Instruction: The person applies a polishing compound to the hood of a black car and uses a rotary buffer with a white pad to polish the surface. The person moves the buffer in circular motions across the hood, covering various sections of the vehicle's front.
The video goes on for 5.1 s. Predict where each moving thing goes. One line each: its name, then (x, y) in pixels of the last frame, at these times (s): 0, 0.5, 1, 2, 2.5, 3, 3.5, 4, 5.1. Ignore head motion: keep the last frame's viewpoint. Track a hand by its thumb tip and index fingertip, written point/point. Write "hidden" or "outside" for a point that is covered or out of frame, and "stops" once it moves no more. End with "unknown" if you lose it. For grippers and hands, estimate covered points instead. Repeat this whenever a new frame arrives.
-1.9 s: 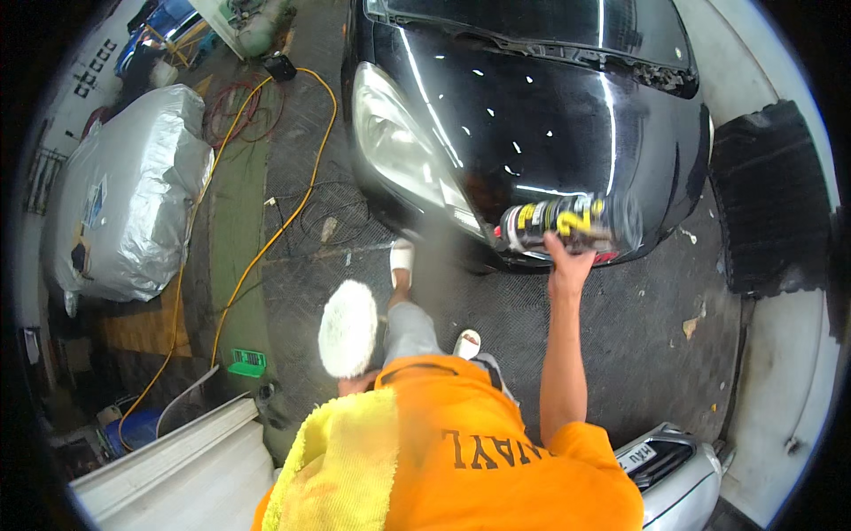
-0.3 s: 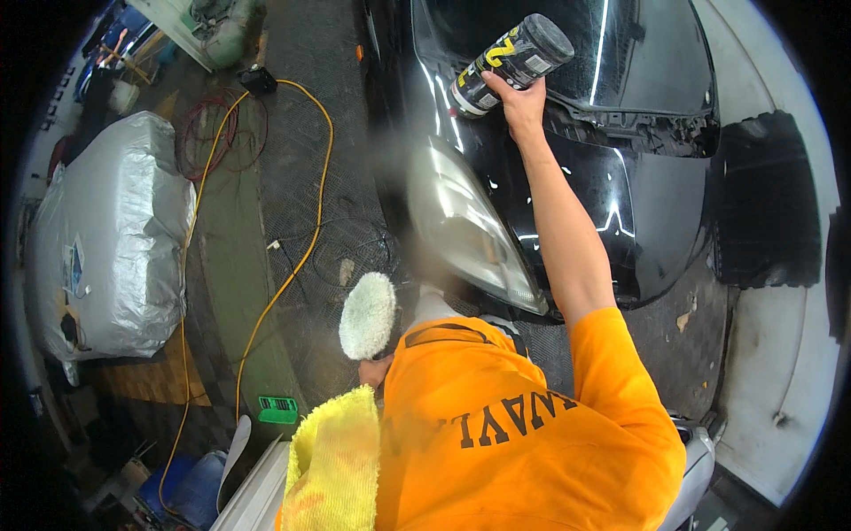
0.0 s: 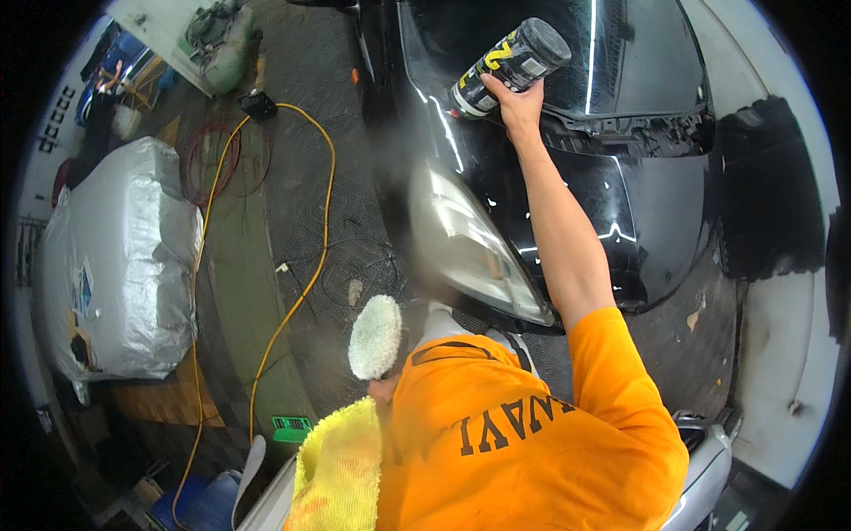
black polishing compound bottle with red cap: (511, 68) (593, 161) (568, 384) (521, 404) (542, 403) stops
rotary buffer with white wool pad: (376, 341) (373, 332) (382, 334) (506, 391) (635, 349) (611, 391) (602, 393) (545, 281) (597, 332)
left hand: (399, 370)/(377, 376) (384, 372)/(364, 372) (392, 379)/(372, 374) (502, 421)/(475, 402) (621, 398)/(602, 366) (619, 424)/(616, 406) (581, 409)/(612, 386) (498, 254)/(575, 258) (583, 307)/(606, 326)
right hand: (486, 76)/(513, 59) (588, 159)/(601, 152) (587, 384)/(574, 375) (531, 405)/(517, 411) (527, 421)/(520, 418) (546, 429)/(554, 420) (523, 443)/(544, 448) (474, 473)/(484, 493) (569, 421)/(577, 383)

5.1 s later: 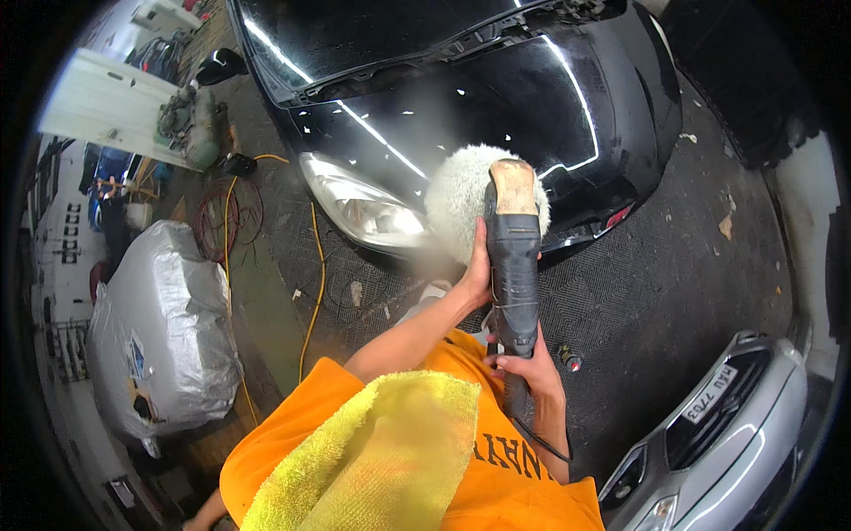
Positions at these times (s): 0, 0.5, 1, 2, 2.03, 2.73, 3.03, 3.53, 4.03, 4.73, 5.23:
rotary buffer with white wool pad: (511, 242) (469, 215) (461, 217) (438, 184) (427, 179) (306, 159) (385, 213) (463, 191) (354, 161) (514, 197) (531, 273)
left hand: (475, 217)/(533, 234) (451, 197)/(471, 200) (436, 200)/(457, 200) (412, 109)/(426, 118) (403, 100)/(417, 109) (274, 109)/(288, 112) (346, 150)/(361, 159) (470, 119)/(473, 125) (325, 89)/(336, 98) (535, 119)/(530, 129) (566, 229)/(560, 231)
right hand: (500, 356)/(516, 311) (524, 317)/(538, 288) (451, 331)/(491, 297) (453, 287)/(472, 251) (447, 279)/(467, 243) (338, 235)/(361, 193) (430, 294)/(447, 254) (455, 293)/(477, 265) (386, 253)/(411, 209) (491, 287)/(519, 259) (501, 348)/(514, 321)

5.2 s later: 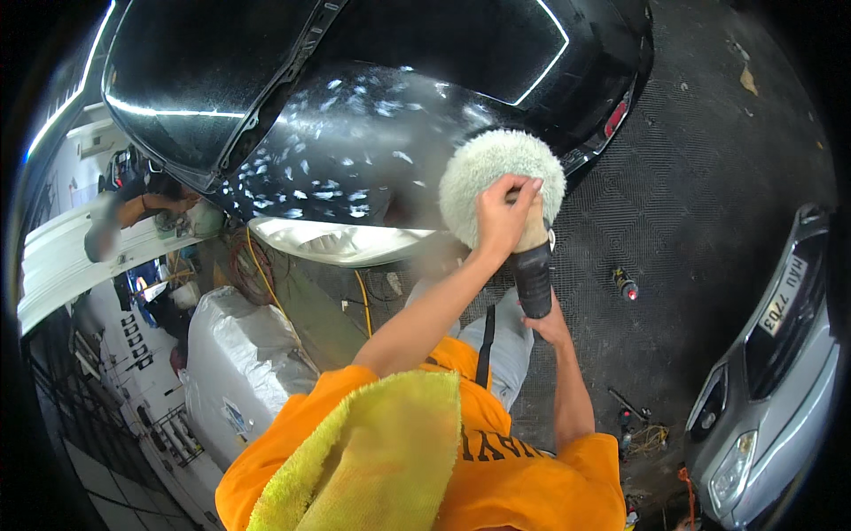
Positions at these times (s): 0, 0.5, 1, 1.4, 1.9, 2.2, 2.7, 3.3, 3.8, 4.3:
rotary buffer with white wool pad: (523, 236) (405, 238) (473, 210) (449, 244) (301, 261) (301, 242) (310, 249) stops
left hand: (535, 179)/(531, 182) (340, 174)/(350, 183) (474, 136)/(475, 133) (455, 184)/(456, 178) (247, 207)/(262, 197) (259, 173)/(280, 171) (272, 158)/(293, 162) (273, 159)/(294, 165) (275, 156)/(296, 163) (273, 174)/(292, 177)
right hand: (524, 322)/(533, 285) (466, 314)/(472, 267) (468, 306)/(487, 269) (443, 330)/(458, 300) (349, 341)/(370, 293) (353, 332)/(364, 281) (357, 341)/(369, 295) (342, 339)/(360, 298) stops

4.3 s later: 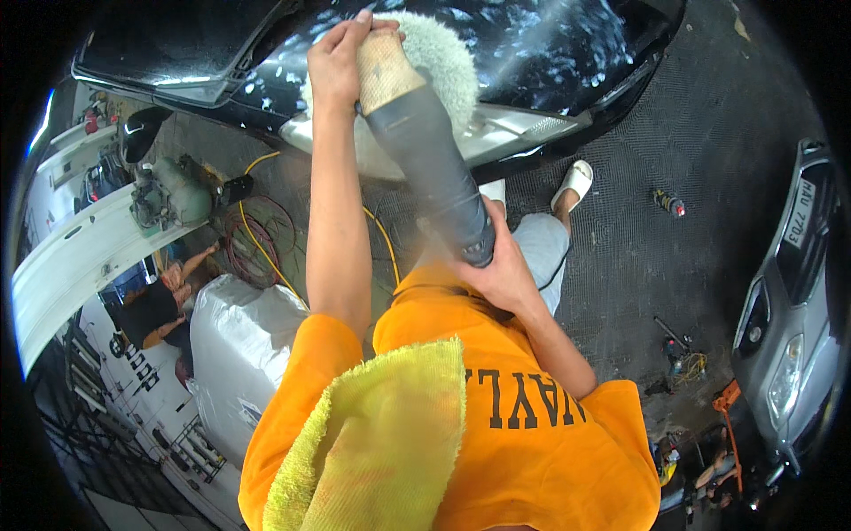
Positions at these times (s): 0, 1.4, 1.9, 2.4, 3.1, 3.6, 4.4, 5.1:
rotary buffer with white wool pad: (412, 126) (398, 119) (402, 117) (454, 99) (572, 98) (396, 139) (464, 69) (380, 123)
left hand: (366, 15)/(386, 27) (332, 12)/(358, 23) (344, 9)/(365, 21) outside/(433, 6) (590, 21)/(587, 15) (315, 69)/(328, 61) outside (285, 54)/(296, 48)
right hand: (454, 259)/(483, 194) (466, 236)/(477, 169) (451, 245)/(479, 169) (491, 226)/(511, 163) (562, 228)/(571, 182) (464, 250)/(472, 181) (512, 199)/(516, 145) (456, 240)/(465, 162)

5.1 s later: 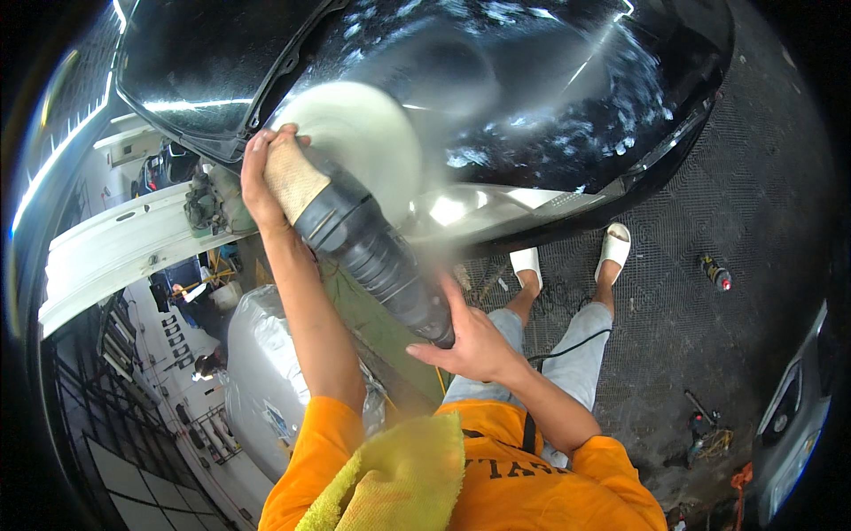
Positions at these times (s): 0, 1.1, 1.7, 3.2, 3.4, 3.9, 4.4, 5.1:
rotary buffer with white wool pad: (346, 219) (440, 150) (418, 226) (467, 216) (538, 213) (638, 181) (547, 260) (647, 210)
left hand: (258, 142)/(273, 131) (371, 26)/(395, 24) (321, 149)/(339, 138) (397, 94)/(416, 95) (517, 72)/(522, 75) (683, 81)/(674, 84) (508, 194)/(512, 194) (705, 149)/(698, 141)
right hand: (418, 343)/(440, 258) (483, 315)/(517, 233) (485, 345)/(504, 269) (509, 339)/(532, 265) (544, 338)/(571, 270) (601, 305)/(623, 252) (587, 344)/(586, 284) (615, 310)/(632, 266)

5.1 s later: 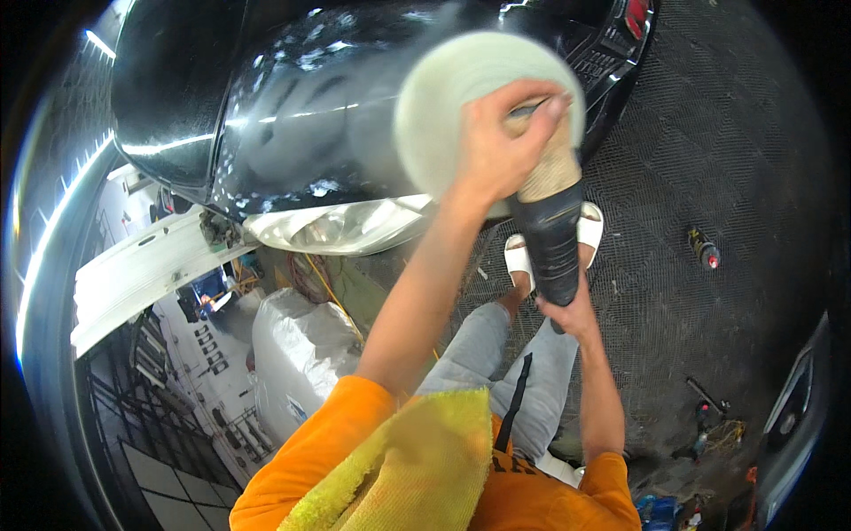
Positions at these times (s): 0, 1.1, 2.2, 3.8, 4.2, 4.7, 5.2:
rotary buffer with white wool pad: (535, 192) (514, 227) (446, 210) (318, 218) (319, 249) (398, 174) (341, 205)
left hand: (555, 105)/(555, 97) (540, 156)/(547, 158) (440, 57)/(469, 81) (222, 140)/(253, 131) (225, 202)/(248, 190) (298, 58)/(349, 56) (239, 123)/(279, 109)
right hand: (539, 302)/(564, 252) (510, 320)/(527, 280) (433, 323)/(477, 273) (377, 333)/(403, 262) (408, 343)/(413, 274) (461, 314)/(487, 236) (423, 322)/(438, 252)

